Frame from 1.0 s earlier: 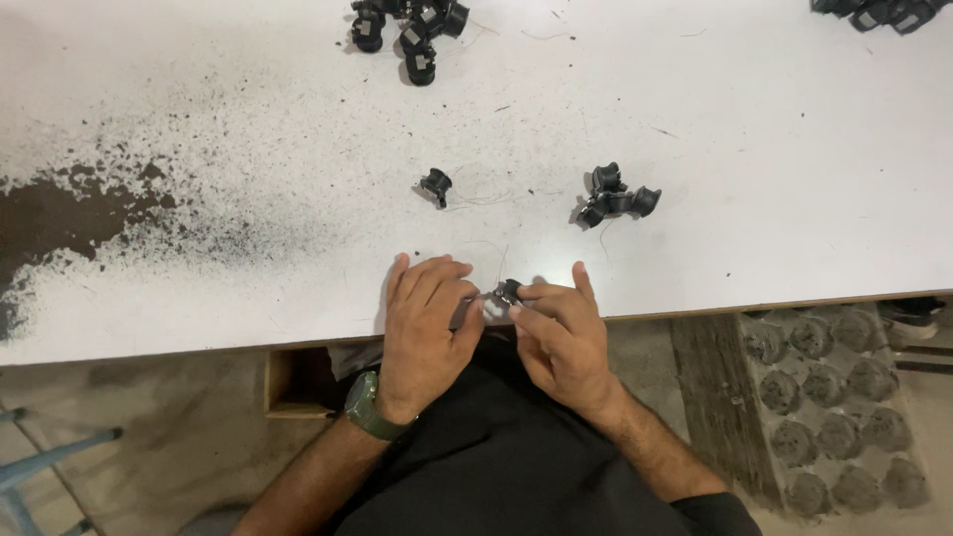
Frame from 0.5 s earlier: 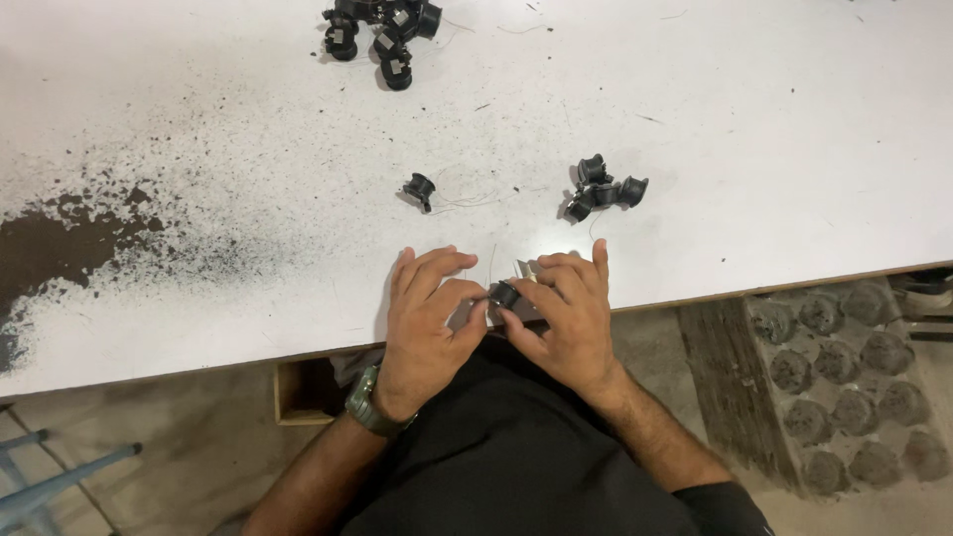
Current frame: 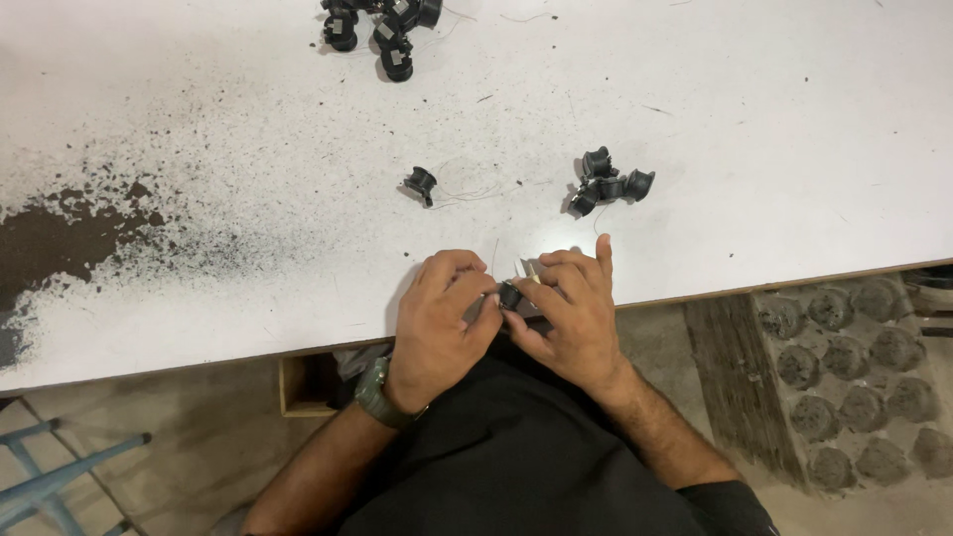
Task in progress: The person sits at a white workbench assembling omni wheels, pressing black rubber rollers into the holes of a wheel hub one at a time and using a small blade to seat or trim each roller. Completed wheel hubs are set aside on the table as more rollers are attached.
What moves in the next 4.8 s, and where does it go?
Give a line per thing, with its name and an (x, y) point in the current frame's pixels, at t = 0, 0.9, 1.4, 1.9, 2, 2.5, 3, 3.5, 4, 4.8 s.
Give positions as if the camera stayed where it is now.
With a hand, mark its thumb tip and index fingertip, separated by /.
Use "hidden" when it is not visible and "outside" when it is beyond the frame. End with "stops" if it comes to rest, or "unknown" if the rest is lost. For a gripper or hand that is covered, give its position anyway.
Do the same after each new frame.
black roller with thin wire: (509, 295) (509, 293) (538, 264) (650, 211) stops
black roller with thin wire: (420, 183) (420, 183) (420, 183) (425, 188) (432, 208) (497, 288) (484, 284) (497, 283) stops
small blade with pale handle: (526, 271) (533, 330) (567, 298) (476, 344) (448, 357) (517, 257) (517, 255) (521, 259) (526, 312) (514, 312)
left hand: (494, 300)/(490, 287) (491, 309)/(483, 308) (500, 306)/(499, 296) (401, 194)/(428, 153) (422, 230)/(430, 197) (500, 313)/(492, 262) (483, 310)/(459, 250) (475, 305)/(472, 295) (490, 308)/(480, 293) (489, 305)/(486, 297)
right hand: (508, 313)/(516, 284) (524, 323)/(523, 313) (553, 280)/(555, 272) (458, 347)/(443, 336) (469, 374)/(452, 372) (512, 311)/(508, 274) (502, 311)/(501, 266) (492, 301)/(507, 272) (522, 313)/(523, 303) (509, 318)/(511, 308)

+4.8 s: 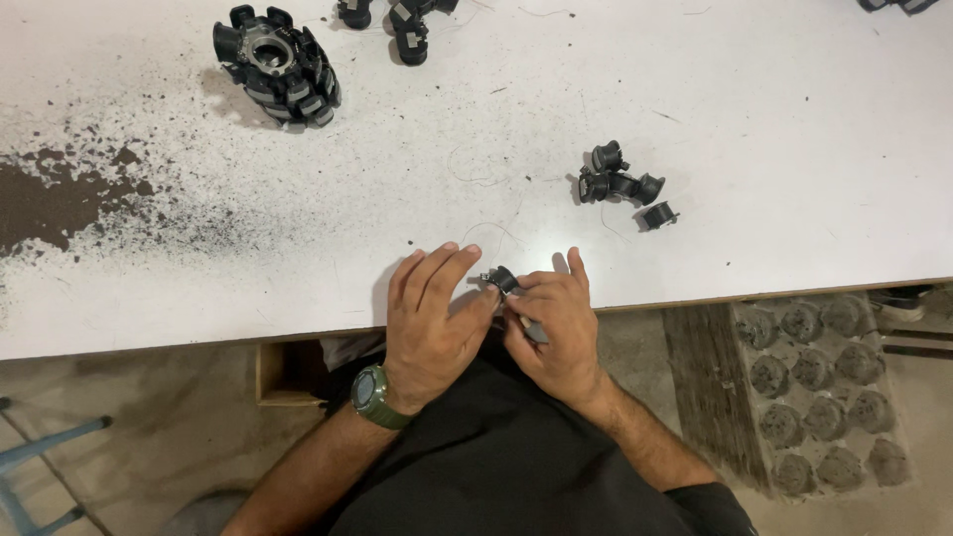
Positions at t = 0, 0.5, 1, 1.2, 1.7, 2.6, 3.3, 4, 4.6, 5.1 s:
black roller with thin wire: (502, 280) (496, 280) (500, 281) (500, 279) (500, 283) (509, 288) (525, 281) hidden hidden hidden
small blade with pale handle: (515, 308) (515, 318) (528, 300) (531, 255) (523, 266) (524, 319) (543, 313) (595, 167) (507, 164) (496, 292)
small bunch of black rollers: (615, 177) (615, 177) (615, 177) (615, 177) (615, 177) (615, 177) (615, 177) (621, 135) hidden hidden
left hand: (492, 300)/(490, 291) (483, 302)/(482, 292) (471, 296)/(469, 276) (482, 287)/(478, 265) (481, 300)/(478, 296) (494, 303)/(485, 299) (501, 308)/(495, 304) (490, 314)/(488, 307) (380, 281)/(383, 273) (205, 66)/(170, 30)
right hand: (509, 314)/(513, 304) (509, 316)/(512, 314) (528, 312)/(511, 302) (516, 301)/(523, 269) (502, 304)/(514, 275) (513, 317)/(520, 305) (535, 301)/(541, 292) (603, 173)/(606, 164) (509, 176)/(500, 152) (494, 301)/(495, 299)

